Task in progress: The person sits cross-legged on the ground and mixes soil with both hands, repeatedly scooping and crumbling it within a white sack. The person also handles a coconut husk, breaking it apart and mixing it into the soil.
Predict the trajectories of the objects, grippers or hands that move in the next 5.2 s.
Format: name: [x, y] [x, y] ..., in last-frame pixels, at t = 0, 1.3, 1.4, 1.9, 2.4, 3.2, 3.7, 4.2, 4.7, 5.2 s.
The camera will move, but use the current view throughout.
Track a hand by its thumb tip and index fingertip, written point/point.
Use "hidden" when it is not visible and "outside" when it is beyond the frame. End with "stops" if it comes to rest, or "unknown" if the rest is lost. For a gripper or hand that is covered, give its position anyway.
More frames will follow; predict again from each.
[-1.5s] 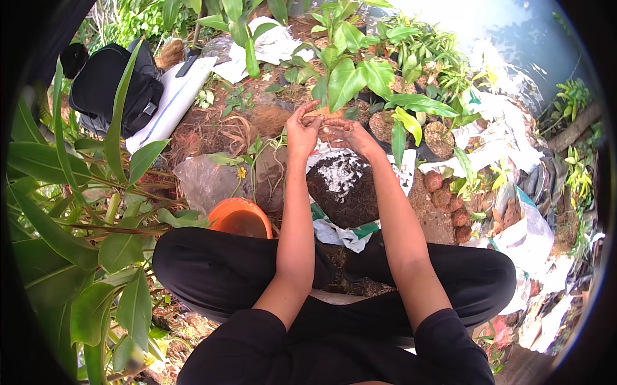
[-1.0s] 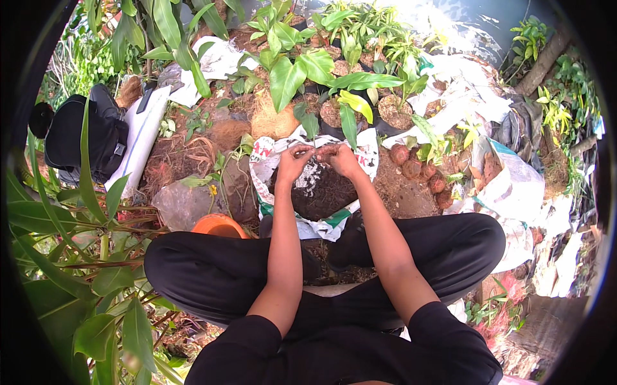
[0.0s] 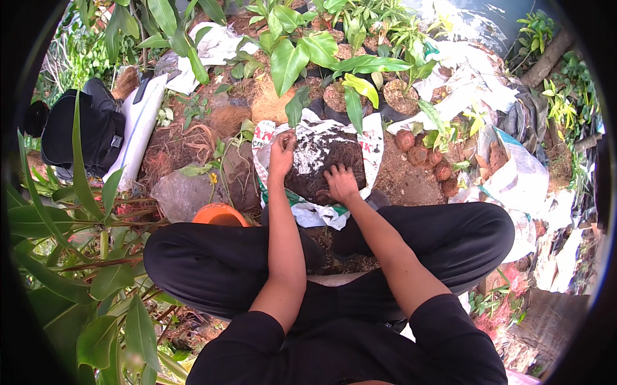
small green-leaved seedling with soil root ball: [293, 125] [285, 121] [286, 120] [282, 113] [283, 113] [269, 120] [275, 115] [280, 110] [283, 102] [292, 100]
left hand: [294, 139]/[294, 136] [289, 136]/[288, 130] [290, 136]/[289, 130] [287, 131]/[286, 126] [290, 130]/[289, 125] [274, 135]/[272, 130] [281, 130]/[278, 123] [288, 127]/[286, 123] [291, 117]/[291, 115] [304, 117]/[306, 111]
right hand: [323, 193]/[328, 173] [307, 184]/[313, 158] [309, 184]/[317, 168] [313, 154]/[321, 148] [315, 169]/[317, 148] [304, 166]/[313, 164] [327, 153]/[335, 142] [319, 147]/[324, 131] [331, 130]/[327, 122] [325, 122]/[319, 125]

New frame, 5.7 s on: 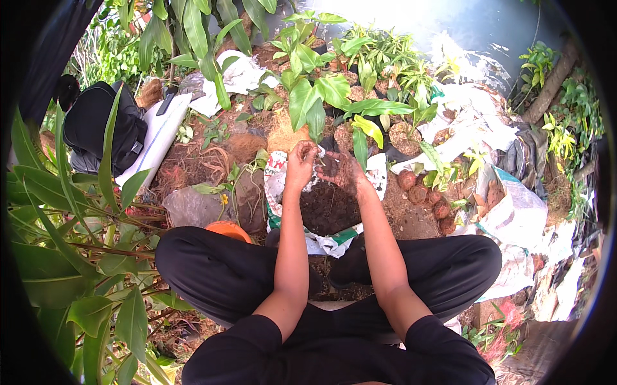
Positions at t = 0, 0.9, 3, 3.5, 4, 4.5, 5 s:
small green-leaved seedling with soil root ball: [316, 137] [306, 136] [313, 134] [301, 149] [293, 149] [283, 147] [285, 148]
left hand: [315, 149]/[315, 146] [312, 145]/[310, 142] [319, 146]/[323, 144] [301, 148]/[308, 149] [291, 148]/[300, 155] [280, 149]/[291, 159] [280, 149]/[294, 159]
right hand: [340, 148]/[326, 153] [334, 155]/[319, 150] [329, 150]/[322, 150] [315, 165]/[315, 157] [319, 170]/[315, 162] [313, 175]/[310, 169] [304, 180]/[305, 176]

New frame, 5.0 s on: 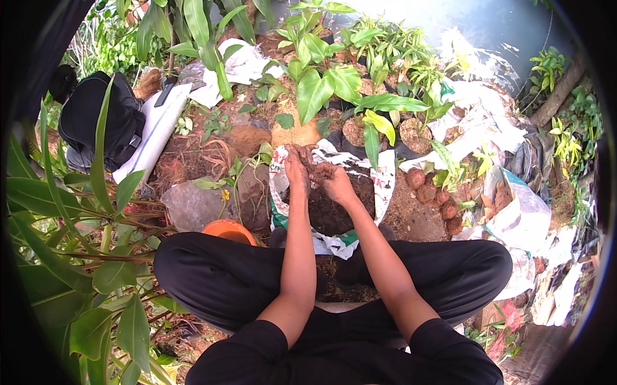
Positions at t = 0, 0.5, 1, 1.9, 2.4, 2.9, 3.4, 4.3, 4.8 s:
small green-leaved seedling with soil root ball: [292, 143] [284, 147] [286, 148] [290, 150] [284, 151] [288, 150] [286, 151] [306, 146] [311, 146]
right hand: [311, 178]/[312, 173] [335, 181]/[334, 177] [354, 147]/[350, 138] [314, 211]/[319, 179] [322, 208]/[322, 200] [318, 200]/[316, 183] [325, 196]/[321, 184] [356, 155]/[343, 166] [345, 154]/[341, 169]

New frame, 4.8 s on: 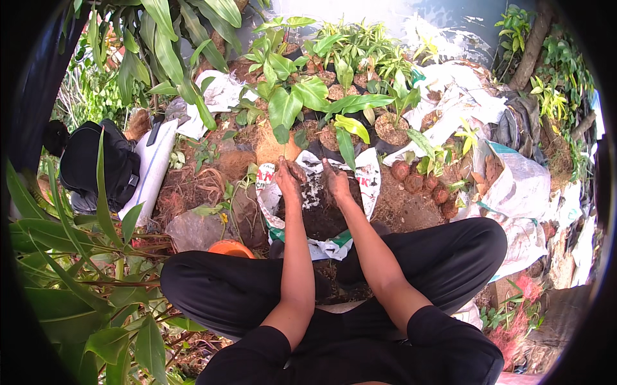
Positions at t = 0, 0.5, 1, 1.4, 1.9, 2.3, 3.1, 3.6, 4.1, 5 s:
small green-leaved seedling with soil root ball: [288, 160] [285, 160] [281, 161] [277, 159] [281, 154] [285, 154] [284, 155] [283, 161] [300, 146] [327, 154]
left hand: [279, 157]/[292, 170] [276, 157]/[289, 169] [276, 159]/[286, 169] [284, 158]/[285, 157] [288, 161]/[289, 151] [293, 163]/[295, 151] [285, 160]/[288, 149] [272, 163]/[288, 155] [280, 166]/[291, 138] [295, 157]/[303, 146]
right hand: [324, 161]/[324, 175] [319, 174]/[318, 173] [311, 171]/[313, 165] [313, 165]/[317, 159] [312, 164]/[315, 158] [314, 162]/[314, 157] [290, 168]/[286, 162] [288, 167]/[297, 150] [292, 158]/[301, 149] [320, 147]/[319, 154]

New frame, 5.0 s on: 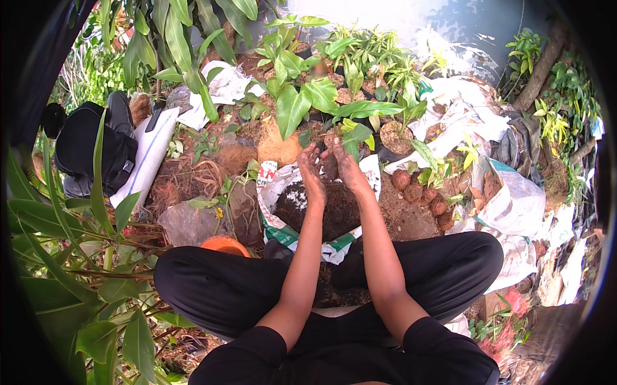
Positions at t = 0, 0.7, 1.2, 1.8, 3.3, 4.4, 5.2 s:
small green-leaved seedling with soil root ball: [334, 157] [316, 151] [331, 156] [325, 160] [270, 153] [283, 154] [307, 146]
left hand: [302, 157]/[310, 146] [293, 156]/[320, 148] [288, 156]/[302, 152] [326, 160]/[327, 154] [280, 153]/[283, 152] [293, 154]/[295, 146] [311, 153]/[312, 137]
right hand: [328, 149]/[326, 156] [308, 165]/[311, 161] [321, 151]/[322, 164] [330, 150]/[331, 153] [319, 220]/[316, 214] [322, 151]/[317, 148] [322, 161]/[319, 138]

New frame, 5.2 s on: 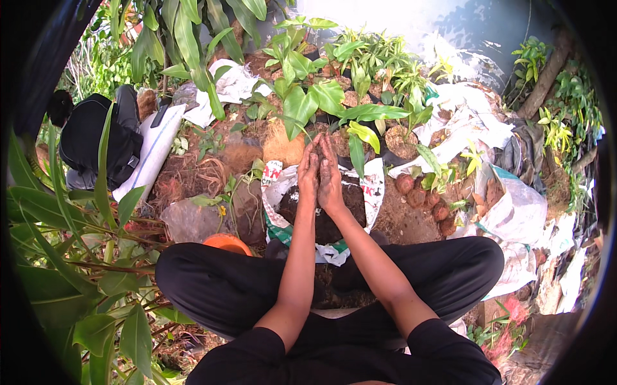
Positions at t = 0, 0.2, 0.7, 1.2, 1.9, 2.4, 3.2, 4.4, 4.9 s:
small green-leaved seedling with soil root ball: [312, 147] [311, 149] [329, 152] [344, 151] [319, 156] [329, 159] [331, 158] [307, 169] [336, 152]
left hand: [316, 154]/[317, 139] [317, 152]/[317, 140] [326, 162]/[332, 145] [318, 165]/[315, 139] [284, 153]/[306, 139] [298, 155]/[324, 147] [289, 157]/[320, 153] [273, 177]/[305, 159] [302, 156]/[315, 154]
right hand: [327, 162]/[325, 140] [324, 165]/[329, 137] [331, 149]/[338, 133] [335, 148]/[329, 157] [327, 146]/[319, 145] [313, 163]/[315, 164] [315, 157]/[314, 160] [304, 171]/[303, 175] [331, 145]/[327, 164]

